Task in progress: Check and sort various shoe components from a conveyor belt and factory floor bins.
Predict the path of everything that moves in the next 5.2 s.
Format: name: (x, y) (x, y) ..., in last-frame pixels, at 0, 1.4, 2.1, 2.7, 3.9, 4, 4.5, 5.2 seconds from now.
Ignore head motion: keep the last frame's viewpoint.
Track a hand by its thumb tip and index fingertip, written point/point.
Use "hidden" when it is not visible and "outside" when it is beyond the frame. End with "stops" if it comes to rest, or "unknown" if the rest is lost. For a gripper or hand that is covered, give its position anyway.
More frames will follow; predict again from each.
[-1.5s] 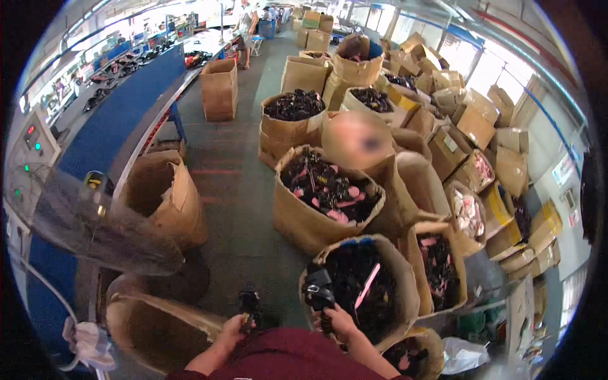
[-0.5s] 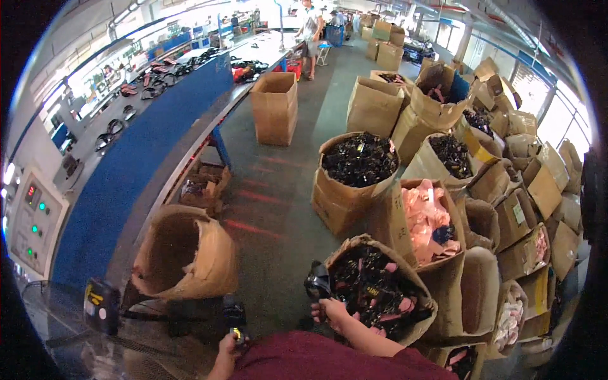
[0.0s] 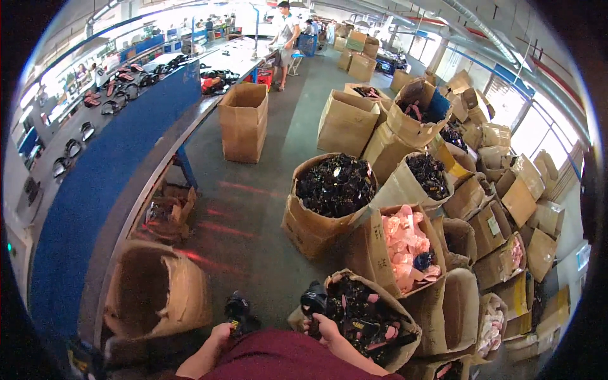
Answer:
black buckled sandal with pink underside: (313, 304) (279, 184) (289, 146) (316, 122) (319, 87) (322, 85) (331, 91) (327, 74)
black buckled sandal with pink underside: (237, 313) (224, 205) (253, 148) (279, 116) (278, 88) (285, 86) (294, 80) (294, 65)
left hand: (234, 324)/(236, 327) (228, 216)/(229, 220) (249, 152)/(251, 154) (279, 119)/(279, 122) (282, 90)/(281, 92) (288, 88)/(286, 91) (295, 80)/(292, 83) (295, 66)/(294, 68)
right hand: (315, 313)/(307, 319) (286, 189)/(282, 194) (294, 148)/(291, 151) (321, 123)/(318, 125) (322, 87)/(321, 89) (324, 85)/(323, 87) (331, 89)/(332, 93) (327, 73)/(329, 76)

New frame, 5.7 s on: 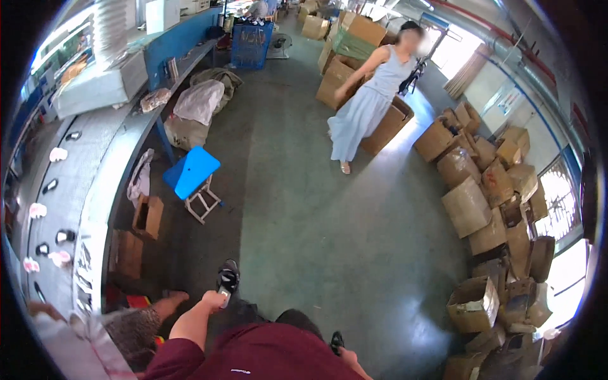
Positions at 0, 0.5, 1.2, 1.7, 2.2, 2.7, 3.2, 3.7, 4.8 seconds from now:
black buckled sandal with pink underside: (337, 344) (328, 267) (323, 171) (318, 123) (311, 99) (302, 78) (295, 63) (293, 60) (281, 25)
black buckled sandal with pink underside: (227, 280) (211, 244) (247, 139) (232, 128) (250, 89) (237, 72) (246, 58) (240, 48) (241, 29)
left hand: (224, 302)/(220, 305) (220, 254)/(212, 257) (247, 146)/(242, 152) (239, 133)/(237, 135) (253, 91)/(250, 92) (242, 73)/(240, 77) (251, 59)/(249, 63) (243, 49)/(241, 52) (246, 30)/(246, 31)
right hand: (334, 351)/(337, 354) (329, 272)/(331, 282) (333, 210)/(338, 219) (321, 127)/(322, 132) (311, 103)/(314, 105) (301, 78)/(305, 83) (297, 64)/(301, 67) (294, 62)/(297, 63) (285, 25)/(283, 27)

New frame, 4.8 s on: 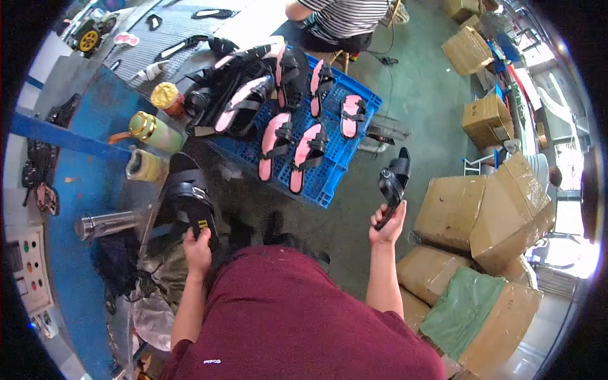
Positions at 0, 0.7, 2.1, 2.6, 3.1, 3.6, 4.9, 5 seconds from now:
black buckled sandal with pink underside: (393, 187) (384, 161) (338, 173) (335, 171) stops
black buckled sandal with pink underside: (191, 198) (177, 163) (200, 156) (209, 159) (217, 159) (233, 156) (420, 132) (415, 122)
left hand: (205, 229)/(206, 227) (186, 200)/(188, 198) (204, 195)/(207, 193) (211, 198)/(213, 196) (220, 196)/(222, 195) (232, 193)/(235, 191) (207, 228)/(202, 230) (204, 237)/(206, 244)
right hand: (405, 202)/(391, 206) (401, 184)/(381, 183) (329, 192)/(349, 185) (323, 192)/(341, 184) (321, 193)/(340, 185) (331, 195)/(347, 189) (419, 147)/(418, 143) (416, 134)/(414, 132)

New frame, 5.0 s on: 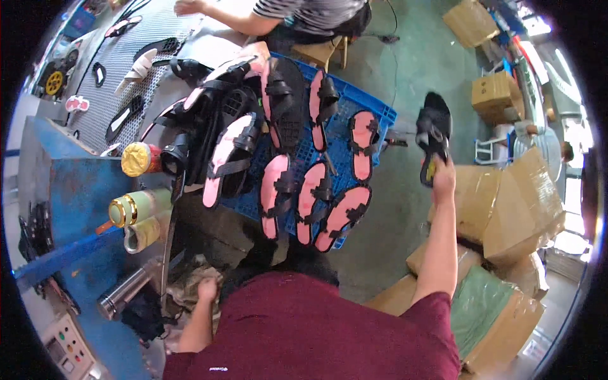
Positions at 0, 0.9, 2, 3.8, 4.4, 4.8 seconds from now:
black buckled sandal with pink underside: (434, 138) (390, 91) (373, 76) (351, 117) stops
left hand: (217, 275)/(220, 281) (242, 308)/(239, 311) (258, 311)/(256, 313) (253, 311)/(256, 311) (255, 307)/(256, 310) (260, 310)/(261, 313)
right hand: (435, 155)/(432, 150) (402, 106)/(399, 97) (387, 84)/(385, 81) (344, 120)/(356, 109) (372, 100)/(374, 94) (259, 296)/(246, 282)

